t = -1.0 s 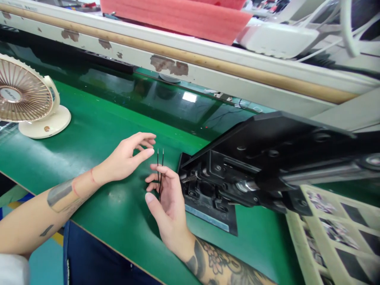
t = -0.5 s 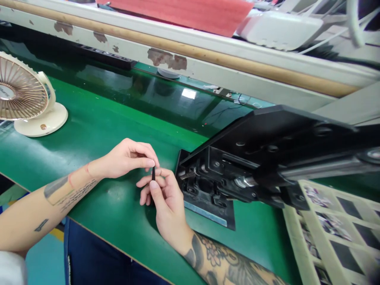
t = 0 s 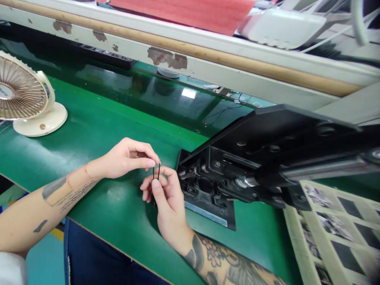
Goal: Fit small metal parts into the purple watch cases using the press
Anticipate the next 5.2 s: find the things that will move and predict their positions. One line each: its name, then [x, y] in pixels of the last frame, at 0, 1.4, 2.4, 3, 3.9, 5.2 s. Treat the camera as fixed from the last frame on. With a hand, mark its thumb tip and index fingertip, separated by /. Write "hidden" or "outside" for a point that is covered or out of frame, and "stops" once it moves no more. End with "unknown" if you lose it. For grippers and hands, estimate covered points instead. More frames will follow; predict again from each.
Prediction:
black tweezers: [156, 177] [156, 180] [156, 181] [155, 181] [154, 181] [149, 182]
left hand: [158, 165]/[158, 166] [158, 169]/[155, 170] [158, 170]/[154, 171] [157, 170]/[154, 171] [155, 168]/[155, 171] [151, 168]/[148, 173]
right hand: [155, 177]/[152, 174] [157, 177]/[148, 181] [157, 178]/[148, 183] [156, 179]/[147, 182] [154, 179]/[146, 182] [149, 181]/[143, 184]

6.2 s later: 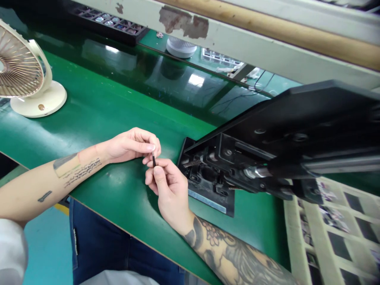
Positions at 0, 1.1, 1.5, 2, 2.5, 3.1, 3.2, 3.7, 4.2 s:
black tweezers: [155, 165] [163, 166] [157, 167] [158, 165] [153, 154] [160, 151] [160, 148] [156, 145] [156, 154]
left hand: [159, 149]/[154, 156] [159, 149]/[160, 155] [157, 158]/[148, 157] [164, 158]/[153, 155] [166, 153]/[151, 151] [168, 153]/[177, 143] [167, 151]/[169, 154] [161, 165]/[165, 148] [165, 159]/[159, 157]
right hand: [154, 163]/[149, 167] [163, 164]/[153, 168] [159, 165]/[147, 168] [157, 164]/[153, 162] [153, 163]/[157, 157] [159, 161]/[159, 152] [155, 160]/[153, 157] unknown

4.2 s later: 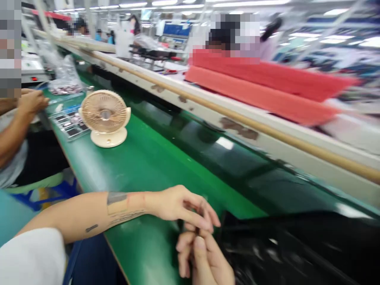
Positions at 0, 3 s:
left hand: [221, 240]/[205, 230] [217, 235]/[225, 244]
right hand: [198, 235]/[181, 236] [204, 235]/[188, 230]

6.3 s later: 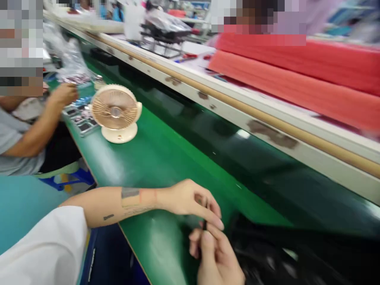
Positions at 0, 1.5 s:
black tweezers: [205, 226] [206, 235]
left hand: [224, 229]/[218, 220] [231, 230]/[204, 216]
right hand: [206, 236]/[202, 230] [214, 236]/[198, 232]

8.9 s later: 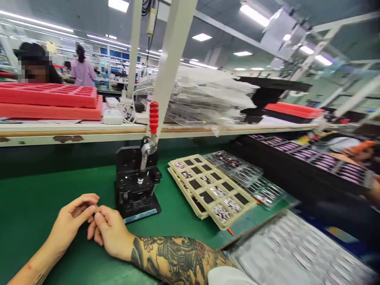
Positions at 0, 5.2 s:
left hand: [97, 204]/[94, 207] outside/[83, 253]
right hand: [92, 210]/[90, 220] [189, 240]/[181, 230]

